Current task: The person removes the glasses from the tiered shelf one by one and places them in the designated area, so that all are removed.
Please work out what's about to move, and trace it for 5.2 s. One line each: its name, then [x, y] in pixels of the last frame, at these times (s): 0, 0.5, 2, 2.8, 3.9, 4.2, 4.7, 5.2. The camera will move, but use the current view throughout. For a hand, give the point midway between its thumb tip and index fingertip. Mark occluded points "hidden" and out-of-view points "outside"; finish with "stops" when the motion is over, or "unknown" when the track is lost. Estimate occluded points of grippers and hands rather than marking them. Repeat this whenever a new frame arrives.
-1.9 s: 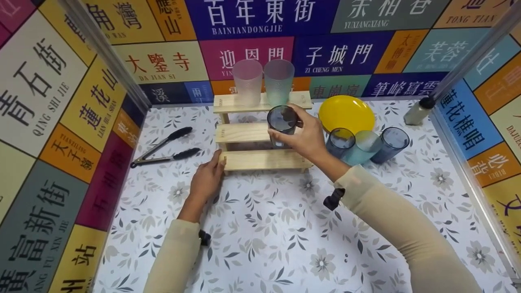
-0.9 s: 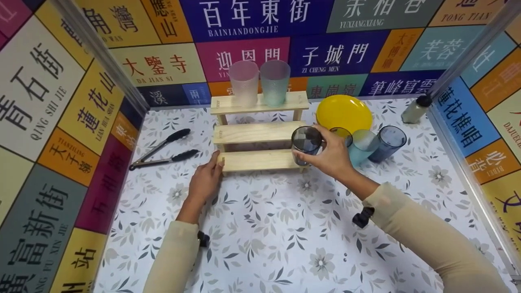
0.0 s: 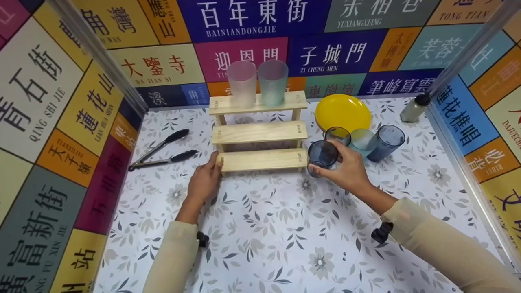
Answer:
dark blue glass: [322, 157] [333, 163] [346, 163] [324, 169] stops
right hand: [323, 151] [332, 157] [344, 158] [349, 154] [336, 104] [321, 96] [299, 85] [279, 77]

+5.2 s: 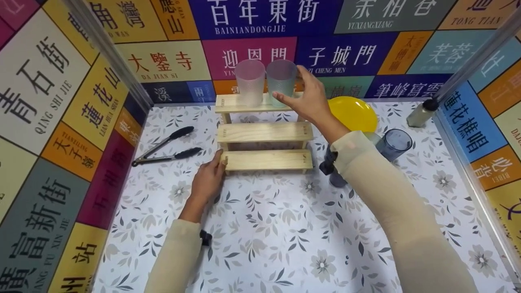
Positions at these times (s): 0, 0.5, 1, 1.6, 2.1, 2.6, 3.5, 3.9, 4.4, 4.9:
frosted teal glass: [281, 82] [281, 81] [280, 82] [286, 81] [291, 82] [305, 88] [338, 108] [351, 120] [365, 131] [378, 142]
right hand: [288, 77] [284, 69] [283, 67] [286, 68] [293, 70] [306, 76] [337, 98] [348, 107] [363, 119] [375, 130]

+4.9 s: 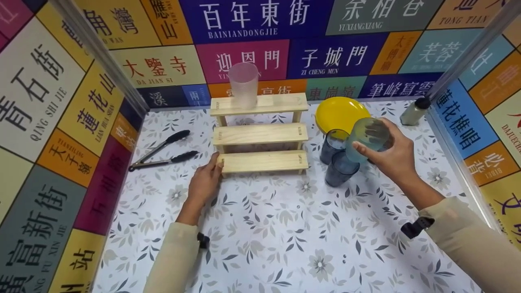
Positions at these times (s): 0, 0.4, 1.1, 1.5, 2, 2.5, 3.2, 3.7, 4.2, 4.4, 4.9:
frosted teal glass: [366, 139] [379, 148] [384, 159] [376, 169] [371, 172] [363, 165] stops
right hand: [367, 129] [377, 136] [385, 150] [376, 162] [374, 163] [376, 148] [316, 99] [275, 89] [257, 84] [254, 80] [250, 75]

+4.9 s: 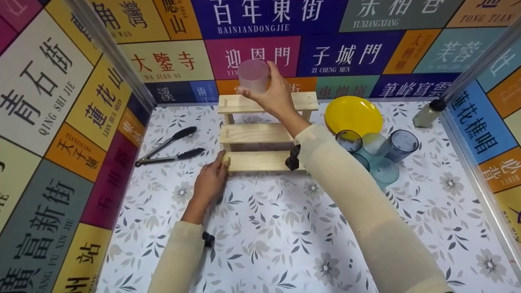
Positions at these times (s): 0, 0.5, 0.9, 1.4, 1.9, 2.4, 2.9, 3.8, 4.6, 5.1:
frosted pale pink glass: [253, 81] [254, 79] [254, 80] [254, 79] [263, 81] [279, 79] [296, 81] [327, 93] [354, 114] [371, 123]
right hand: [259, 72] [257, 69] [255, 70] [254, 69] [263, 70] [280, 69] [296, 72] [328, 84] [358, 103] [373, 112]

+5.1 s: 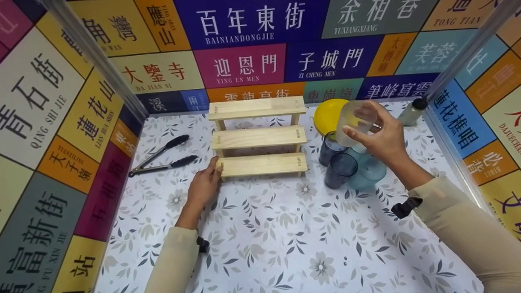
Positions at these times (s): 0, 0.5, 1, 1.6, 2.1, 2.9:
frosted pale pink glass: [355, 123] [370, 134] [385, 145] [407, 153] [412, 162] [398, 172]
right hand: [356, 112] [372, 123] [387, 136] [411, 145] [416, 155] [400, 164]

